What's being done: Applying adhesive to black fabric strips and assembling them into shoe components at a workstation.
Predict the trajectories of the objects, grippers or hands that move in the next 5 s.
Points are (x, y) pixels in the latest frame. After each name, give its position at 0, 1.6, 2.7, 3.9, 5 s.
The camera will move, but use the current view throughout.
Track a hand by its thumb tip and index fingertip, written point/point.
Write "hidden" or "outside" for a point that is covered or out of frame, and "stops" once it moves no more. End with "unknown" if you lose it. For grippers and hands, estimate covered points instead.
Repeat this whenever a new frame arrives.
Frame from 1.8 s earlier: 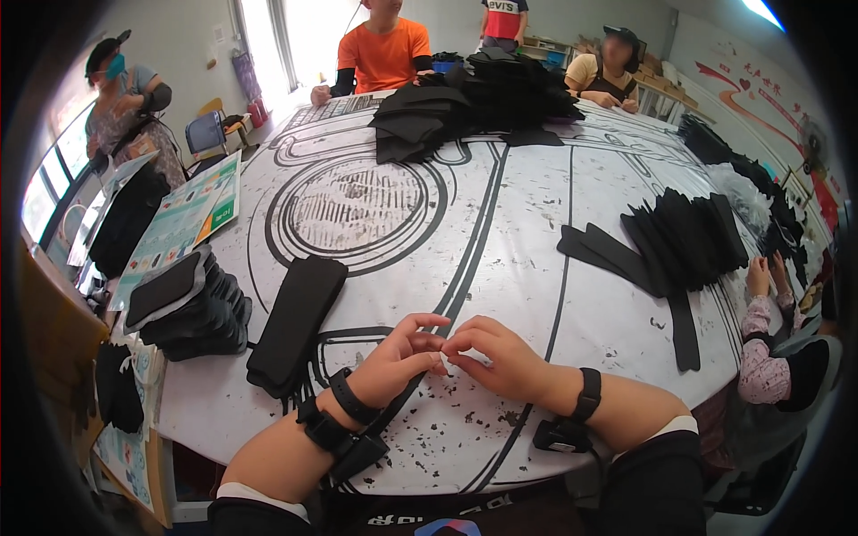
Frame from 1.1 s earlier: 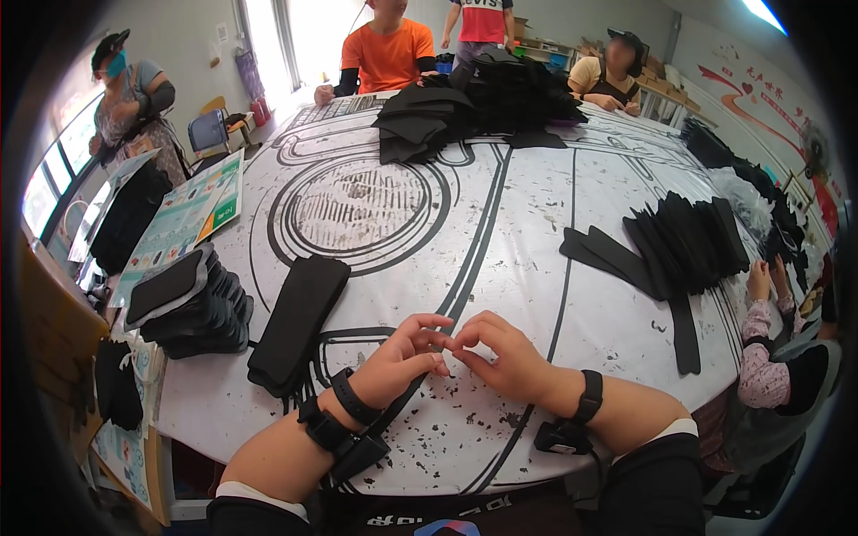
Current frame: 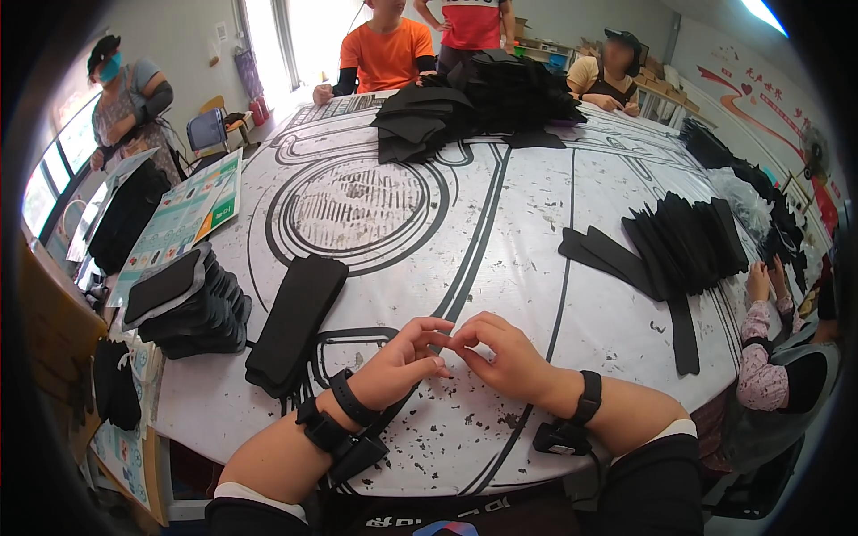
right hand: (467, 355)/(462, 348) (473, 348)/(464, 339) (480, 340)/(476, 330) (491, 350)/(480, 348) (485, 337)/(480, 332)

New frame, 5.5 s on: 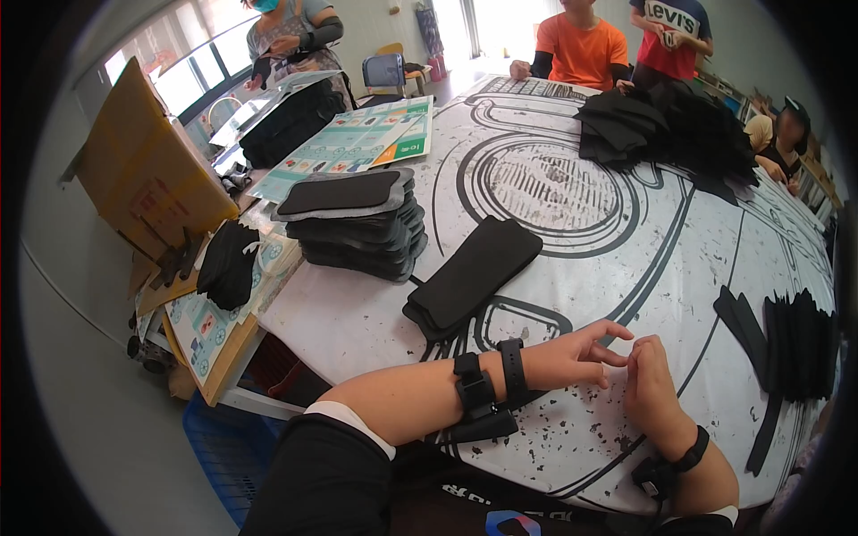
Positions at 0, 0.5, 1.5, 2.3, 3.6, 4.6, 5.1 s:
left hand: (606, 374)/(626, 337) (605, 373)/(626, 335) (608, 377)/(630, 336) (606, 383)/(632, 340) (596, 370)/(616, 337) (591, 362)/(610, 337) (593, 371)/(614, 348)
right hand: (636, 367)/(633, 364) (637, 365)/(636, 357) (641, 368)/(639, 363) (641, 362)/(640, 361) (628, 365)/(628, 359) (621, 368)/(621, 356) (620, 376)/(621, 361)

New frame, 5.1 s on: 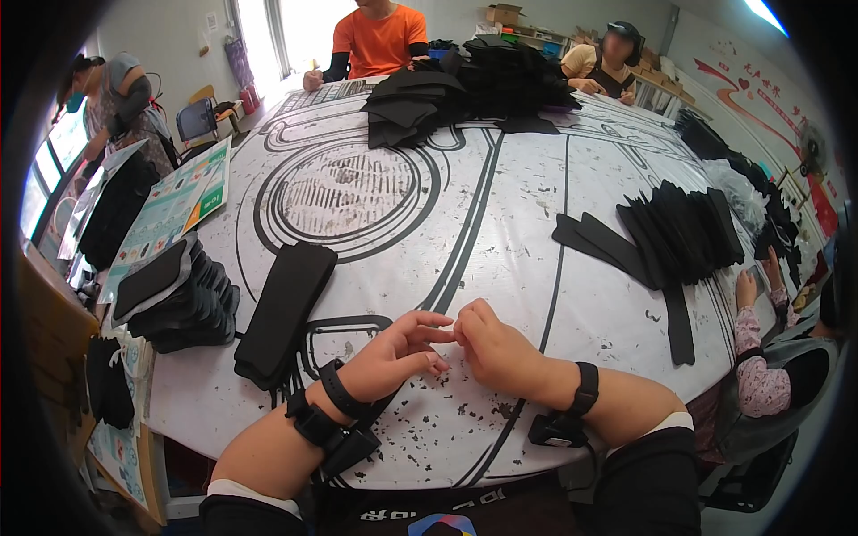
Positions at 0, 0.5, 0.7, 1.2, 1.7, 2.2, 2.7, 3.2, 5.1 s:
right hand: (471, 348)/(462, 334) (473, 339)/(464, 332) (466, 339)/(457, 332) (458, 353)/(453, 349) (458, 355)/(452, 350) (457, 355)/(452, 352) (467, 346)/(462, 342) (466, 345)/(462, 340) (695, 191)/(664, 188)

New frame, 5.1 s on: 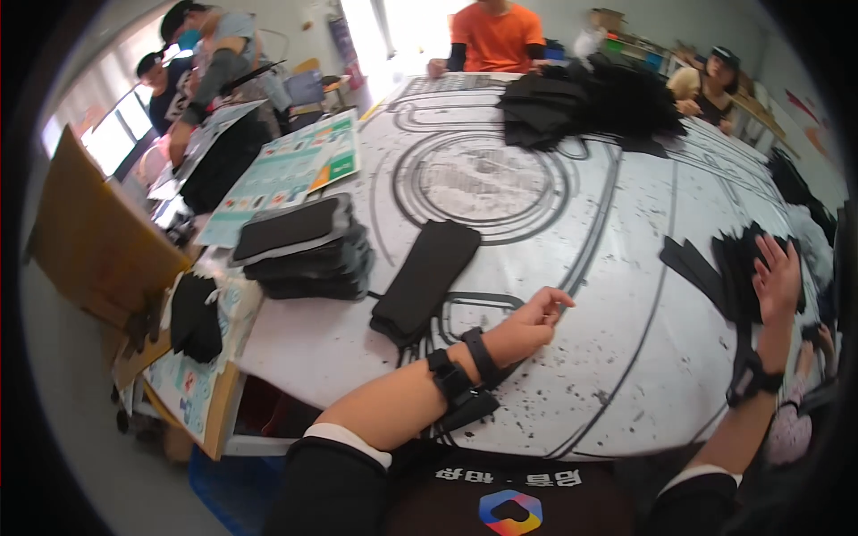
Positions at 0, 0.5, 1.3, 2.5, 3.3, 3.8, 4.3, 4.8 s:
left hand: (551, 337)/(572, 306) (541, 308)/(551, 290) (600, 351)/(607, 356) (529, 284)/(543, 288) (515, 279)/(512, 278) (504, 282)/(508, 264) (518, 283)/(519, 269) (515, 286)/(519, 266)
right hand: (773, 240)/(750, 232) (759, 231)/(737, 223) (642, 182)/(615, 187) (680, 201)/(695, 228) (636, 272)/(639, 277) (742, 245)/(722, 231) (633, 270)/(635, 282) (625, 274)/(621, 279)

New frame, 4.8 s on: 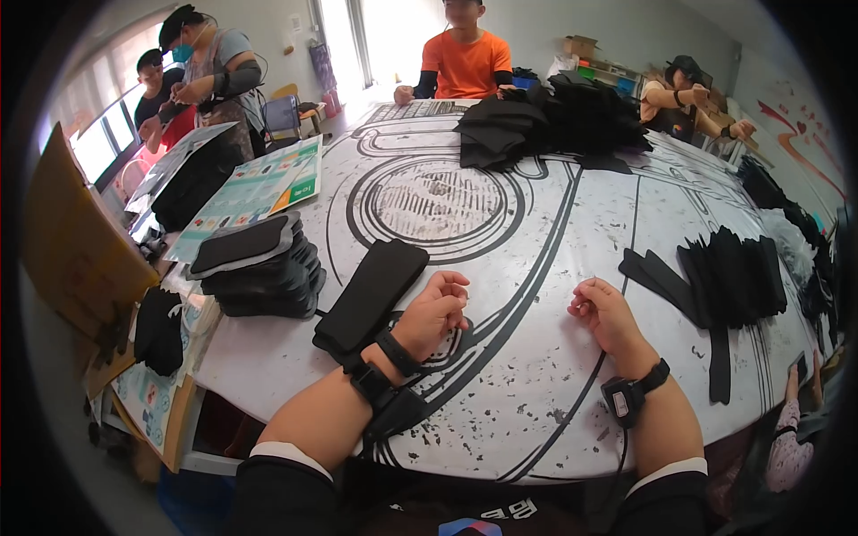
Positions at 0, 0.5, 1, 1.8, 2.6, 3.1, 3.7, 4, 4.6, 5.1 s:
left hand: (462, 303)/(467, 283) (455, 296)/(454, 282) (534, 355)/(549, 311) (602, 429)/(632, 385) (472, 276)/(483, 279) (473, 270)/(475, 266) (464, 303)/(466, 300) (470, 311)/(471, 308) stops
right hand: (583, 287)/(579, 292) (639, 245)/(610, 261) (622, 210)/(630, 224) (613, 219)/(617, 231) (582, 292)/(579, 291) (568, 271)/(564, 258) (584, 292)/(582, 289) (579, 296)/(574, 292) (578, 297)/(575, 294) unknown

